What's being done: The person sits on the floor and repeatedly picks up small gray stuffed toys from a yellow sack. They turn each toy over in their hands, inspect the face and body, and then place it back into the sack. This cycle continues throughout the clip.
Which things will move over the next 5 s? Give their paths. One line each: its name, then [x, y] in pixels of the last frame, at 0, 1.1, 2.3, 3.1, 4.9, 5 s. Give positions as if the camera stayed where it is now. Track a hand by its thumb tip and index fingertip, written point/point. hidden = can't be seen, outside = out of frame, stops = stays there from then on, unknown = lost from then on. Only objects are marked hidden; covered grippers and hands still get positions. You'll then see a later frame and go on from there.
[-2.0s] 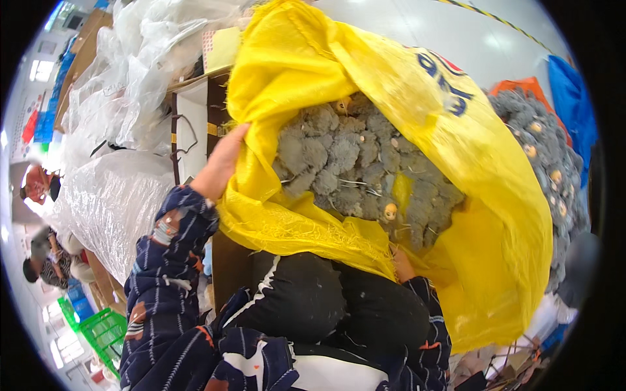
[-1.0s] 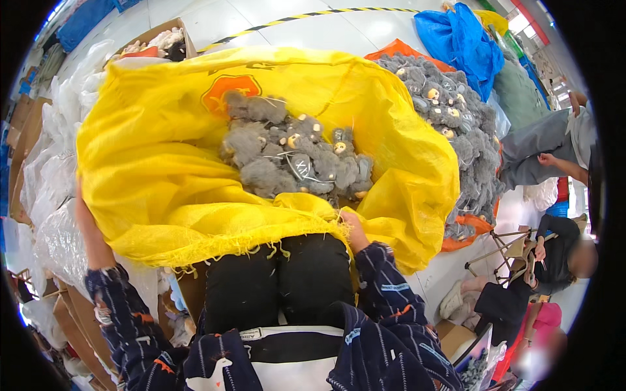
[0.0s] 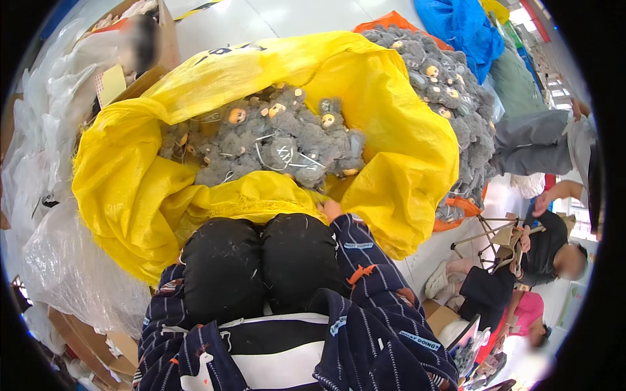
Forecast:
gray plush bunny doll: hidden [339, 151] [267, 287] [282, 289] [262, 273] [260, 267]
small dark thread snips: hidden hidden [350, 292] hidden [317, 291] [330, 275]
left hand: [196, 228]/[193, 227] [201, 208]/[213, 198] [257, 282]/[270, 269] [291, 298]/[288, 271] [269, 303]/[272, 274] [269, 299]/[269, 269]
right hand: [314, 204]/[318, 203] [359, 144]/[364, 141] [313, 299]/[317, 274] [324, 263]/[306, 271] [299, 292]/[297, 283] [305, 280]/[295, 270]

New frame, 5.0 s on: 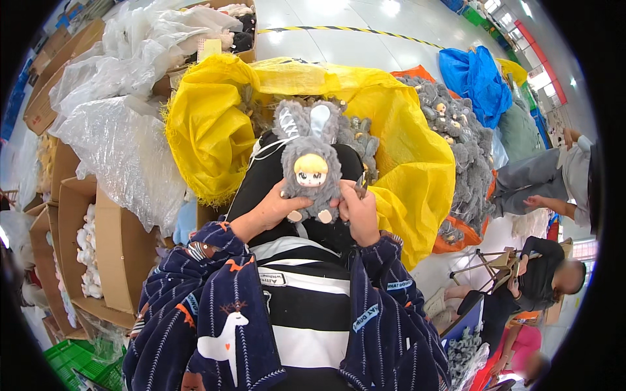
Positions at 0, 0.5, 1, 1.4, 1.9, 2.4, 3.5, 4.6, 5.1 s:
gray plush bunny doll: [311, 171] [305, 160] [286, 147] [288, 148] [437, 90] hidden hidden hidden hidden
gray plush bunny doll: hidden hidden hidden hidden [339, 123] [328, 154] [309, 181] [314, 185] [314, 185]
small dark thread snips: [361, 186] [347, 186] [317, 203] [374, 175] [425, 150] hidden hidden [339, 150] [357, 136]
left hand: [310, 201]/[314, 181] [305, 198]/[316, 180] [271, 151]/[280, 135] [273, 141]/[284, 136] [305, 128]/[313, 124] [310, 141]/[319, 139] [308, 156]/[315, 146] [308, 132]/[308, 132] [309, 135]/[308, 133]
right hand: [343, 186]/[335, 182] [326, 189]/[329, 186] [315, 202]/[313, 191] [314, 191]/[326, 169] [438, 131]/[432, 127] [337, 160]/[341, 159] [322, 161]/[324, 153] [327, 148]/[328, 140] [330, 137]/[331, 136]

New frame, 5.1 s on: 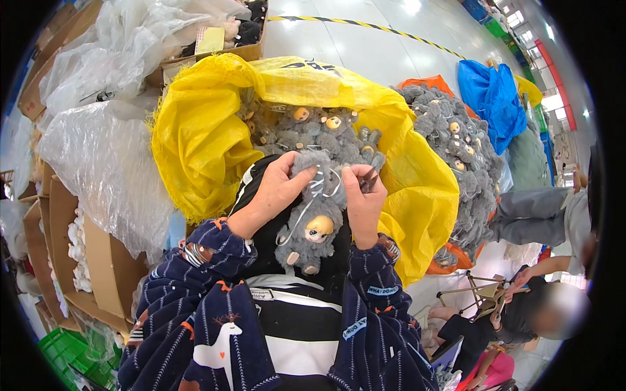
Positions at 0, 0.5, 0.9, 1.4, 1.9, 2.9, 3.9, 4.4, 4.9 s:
gray plush bunny doll: [314, 220] [312, 221] [312, 221] [313, 221] [313, 217] [315, 184] [312, 173] [318, 173] [498, 170]
small dark thread snips: [370, 180] [366, 185] [364, 189] [361, 193] [335, 251] [333, 247] hidden hidden [465, 215]
left hand: [315, 171]/[314, 166] [315, 171]/[314, 164] [316, 171]/[314, 166] [314, 172]/[313, 164] [283, 257]/[284, 246] [310, 228]/[322, 208] [317, 200]/[320, 167] [300, 165]/[308, 165] [303, 302]/[368, 261]
right hand: [338, 176]/[340, 175] [327, 188]/[332, 178] [325, 183]/[332, 174] [370, 179]/[355, 176] [325, 252]/[327, 245] [325, 243]/[333, 233] [330, 229]/[345, 202] [326, 230]/[341, 205] [483, 202]/[477, 200]

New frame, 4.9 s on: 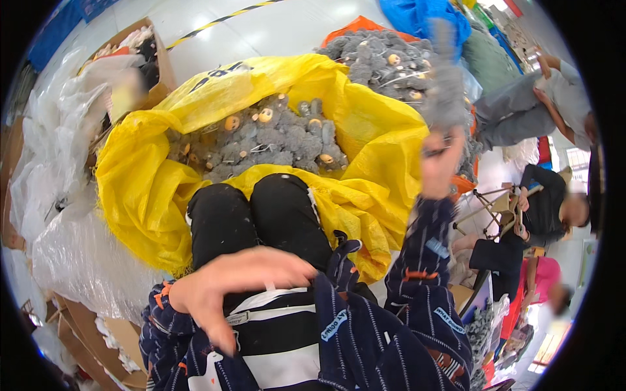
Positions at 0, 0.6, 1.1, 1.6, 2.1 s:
gray plush bunny doll: [326, 159] [321, 161] [318, 157] [278, 156] [274, 239]
small dark thread snips: [433, 152] hidden hidden hidden [334, 203]
left hand: [237, 342]/[295, 280] [219, 303]/[298, 277] [205, 205]/[288, 166] [239, 167]/[260, 158] [266, 226]/[273, 214]
right hand: [448, 129]/[440, 129] [319, 157]/[322, 157] [310, 151]/[316, 155] [307, 184]/[316, 160] [307, 214]/[310, 200]

